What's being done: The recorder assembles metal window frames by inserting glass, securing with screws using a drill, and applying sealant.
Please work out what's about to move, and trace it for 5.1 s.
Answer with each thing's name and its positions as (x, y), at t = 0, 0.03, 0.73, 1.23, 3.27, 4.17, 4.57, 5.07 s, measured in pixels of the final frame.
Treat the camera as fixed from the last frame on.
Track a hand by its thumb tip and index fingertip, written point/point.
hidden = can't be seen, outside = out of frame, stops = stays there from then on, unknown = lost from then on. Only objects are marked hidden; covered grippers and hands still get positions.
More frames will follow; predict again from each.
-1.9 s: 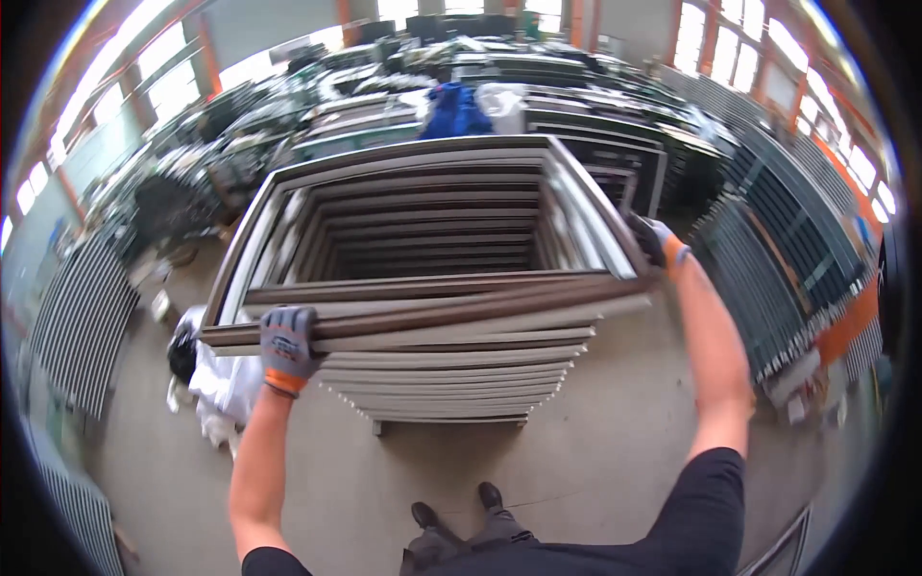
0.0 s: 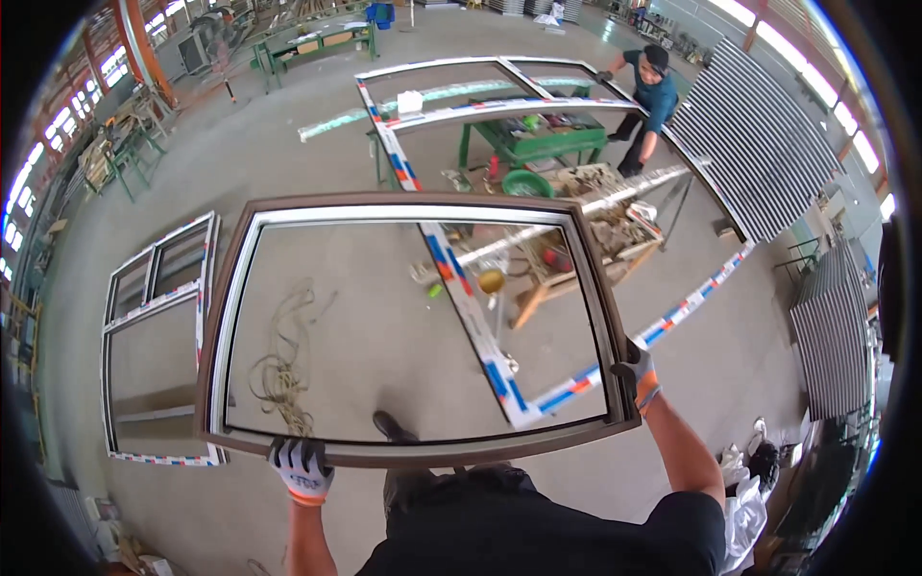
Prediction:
brown metal window sash frame: (415, 328) (397, 317) (340, 171) (364, 119) (441, 106) (446, 111) (443, 106) (439, 107)
caulking gun with red handle: (494, 167) (494, 167) (494, 167) (494, 167) (483, 174) (494, 162) (489, 138) (449, 78)
left hand: (318, 451)/(315, 439) (303, 442)/(300, 430) (249, 229)/(249, 209) (281, 147)/(286, 131) (370, 105)/(370, 98) (379, 108)/(378, 101) (380, 106)/(386, 96) (370, 116)/(377, 113)
right hand: (612, 370)/(612, 339) (596, 357)/(595, 326) (475, 215)/(484, 202) (454, 162)/(467, 154) (473, 181)/(478, 181) (482, 176)/(483, 180) (469, 160)/(469, 164) (426, 109)/(440, 111)

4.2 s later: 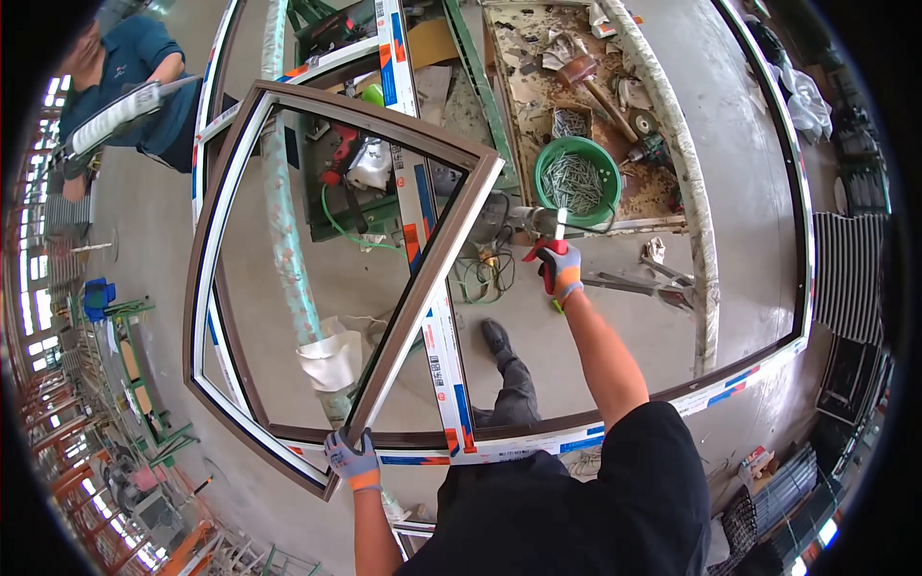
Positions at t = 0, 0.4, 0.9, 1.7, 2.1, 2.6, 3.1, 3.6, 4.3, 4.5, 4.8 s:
brown metal window sash frame: (324, 266) (318, 276) (311, 286) stops
caulking gun with red handle: (530, 226) (618, 277) (640, 435) (669, 352) (667, 340) (675, 339) (665, 359) (583, 446) outside outside outside
left hand: (364, 431)/(346, 431) (366, 434)/(340, 422) (408, 457)/(402, 450) (406, 450)/(398, 444) (405, 450)/(396, 443) (405, 450)/(397, 444) (406, 449)/(400, 444) (409, 448)/(400, 442) (422, 480)/(414, 476) stops
right hand: (537, 250)/(539, 247) (619, 321)/(610, 316) (649, 472)/(649, 439) (668, 392)/(649, 376) (672, 385)/(661, 356) (691, 359)/(670, 348) (712, 353)/(679, 356) (671, 429)/(639, 407) outside/(506, 547) outside/(474, 569) outside

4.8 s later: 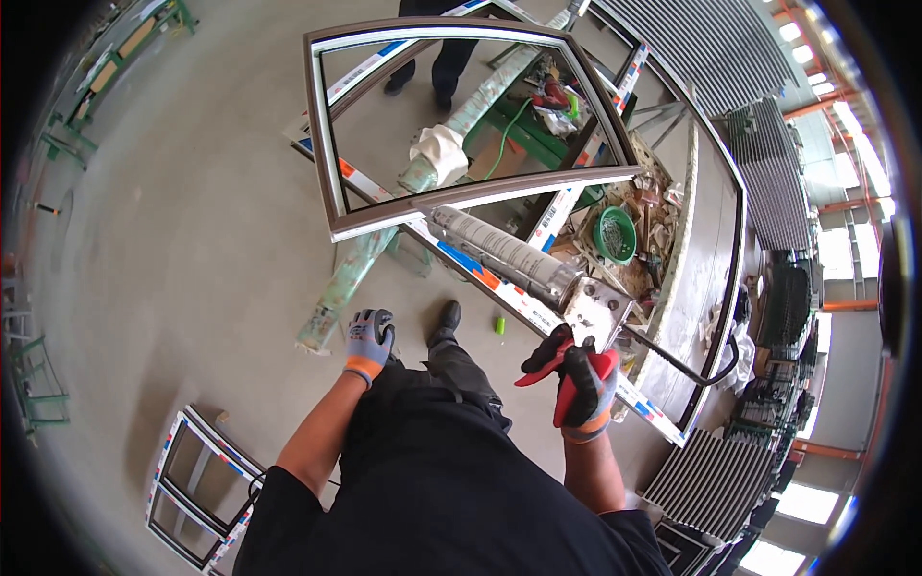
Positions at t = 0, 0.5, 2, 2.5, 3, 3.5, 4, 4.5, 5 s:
caulking gun with red handle: (547, 281) (487, 285) (455, 306) (586, 293) (622, 260) (464, 312) (414, 330) (675, 302) (603, 268)
left hand: (389, 328)/(385, 316) (372, 337)/(367, 325) (369, 336)/(364, 327) (370, 334)/(357, 320) (425, 287)/(418, 267) (352, 253)/(386, 244) (346, 256)/(382, 255) (427, 300)/(441, 289) (467, 258)/(465, 243)
right hand: (574, 352)/(558, 338) (519, 368)/(507, 348) (492, 403)/(487, 354) (621, 383)/(612, 345) (667, 350)/(652, 300) (537, 422)/(529, 361) (478, 459)/(486, 398) (663, 379)/(648, 368) (600, 272)/(597, 277)

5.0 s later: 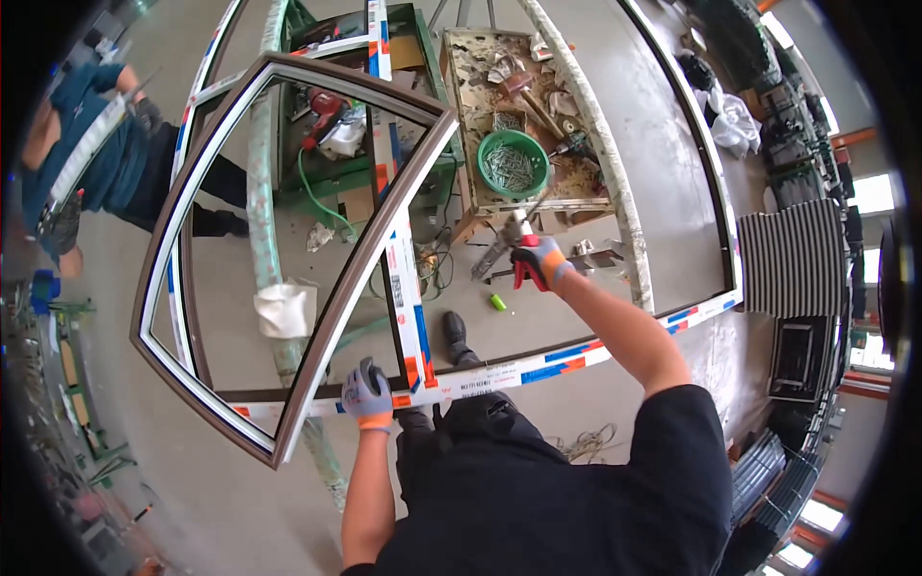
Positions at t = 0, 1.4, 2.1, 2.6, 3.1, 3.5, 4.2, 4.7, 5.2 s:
brown metal window sash frame: (281, 242) (281, 242) (281, 242) (281, 242) (281, 242) (281, 242) (256, 235) (212, 239) (128, 213)
caulking gun with red handle: (516, 242) (459, 186) (449, 185) (450, 193) (464, 193) (451, 196) stops
left hand: (380, 370)/(367, 359) (373, 388)/(367, 375) (371, 387)/(366, 377) (374, 389)/(369, 377) (385, 374)/(375, 364) (391, 442)/(378, 432) (221, 422)/(224, 401) (189, 456)/(203, 440) (182, 478)/(163, 447)
right hand: (515, 251)/(518, 255) (468, 194)/(471, 195) (453, 199)/(455, 200) (453, 202)/(456, 202) (473, 215)/(480, 208) (488, 251)/(489, 230) (250, 440)/(247, 422) (269, 473)/(262, 454) (415, 364)/(423, 339)

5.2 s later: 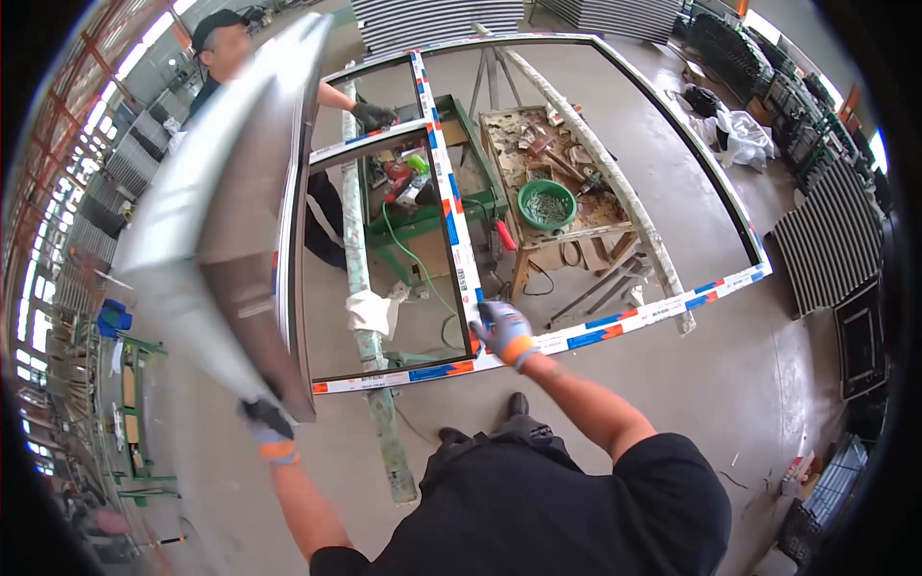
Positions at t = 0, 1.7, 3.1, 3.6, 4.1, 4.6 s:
brown metal window sash frame: (245, 230) (387, 278) (386, 279) (389, 277) (371, 283) (351, 295)
left hand: (257, 392)/(246, 373) (367, 396)/(353, 369) (362, 397)/(346, 371) (374, 400)/(361, 372) (364, 387)/(354, 374) (375, 383)/(370, 381)
right hand: (477, 325)/(483, 308) (585, 317)/(589, 318) (585, 318)/(589, 319) (586, 319)/(589, 320) (576, 321)/(581, 322) (578, 232)/(584, 233)

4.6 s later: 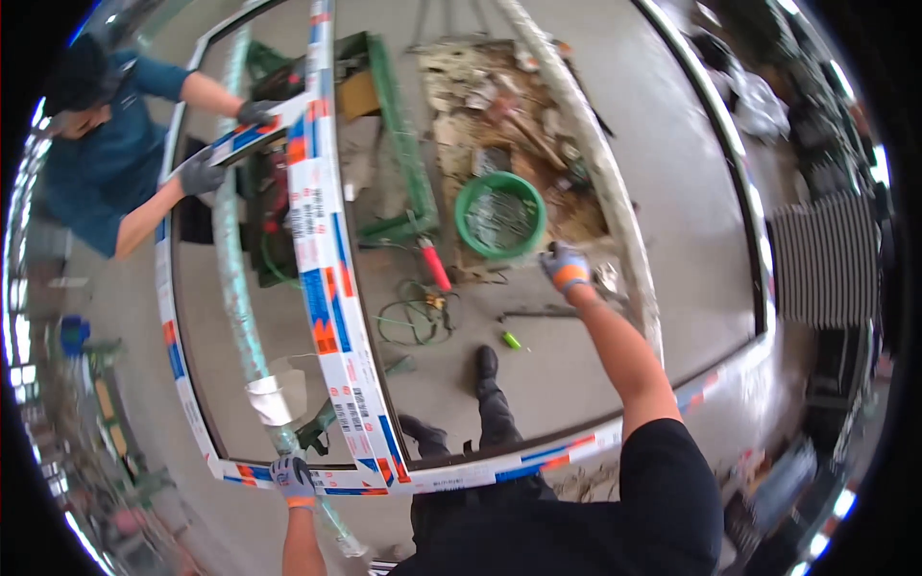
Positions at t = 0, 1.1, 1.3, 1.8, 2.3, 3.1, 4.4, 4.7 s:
brown metal window sash frame: (267, 317) (282, 331) (273, 329) (275, 376) (266, 389) (272, 386) (270, 335) (261, 359)
orange mallet with wooden handle: (519, 125) (519, 109) (513, 125) (449, 481) (393, 495) (382, 507) (235, 448) (208, 443)
left hand: (298, 466)/(295, 461) (321, 482)/(310, 473) (315, 466)/(307, 459) (321, 440)/(316, 439) (319, 437)/(316, 436) (323, 435)/(319, 432) (360, 422)/(362, 415) (341, 435)/(343, 428)
right hand: (543, 254)/(552, 251) (526, 151)/(539, 153) (534, 183)/(537, 186) (466, 487)/(465, 473) (431, 506)/(444, 501) (422, 513)/(423, 507) (258, 444)/(251, 425) (232, 446)/(227, 430)

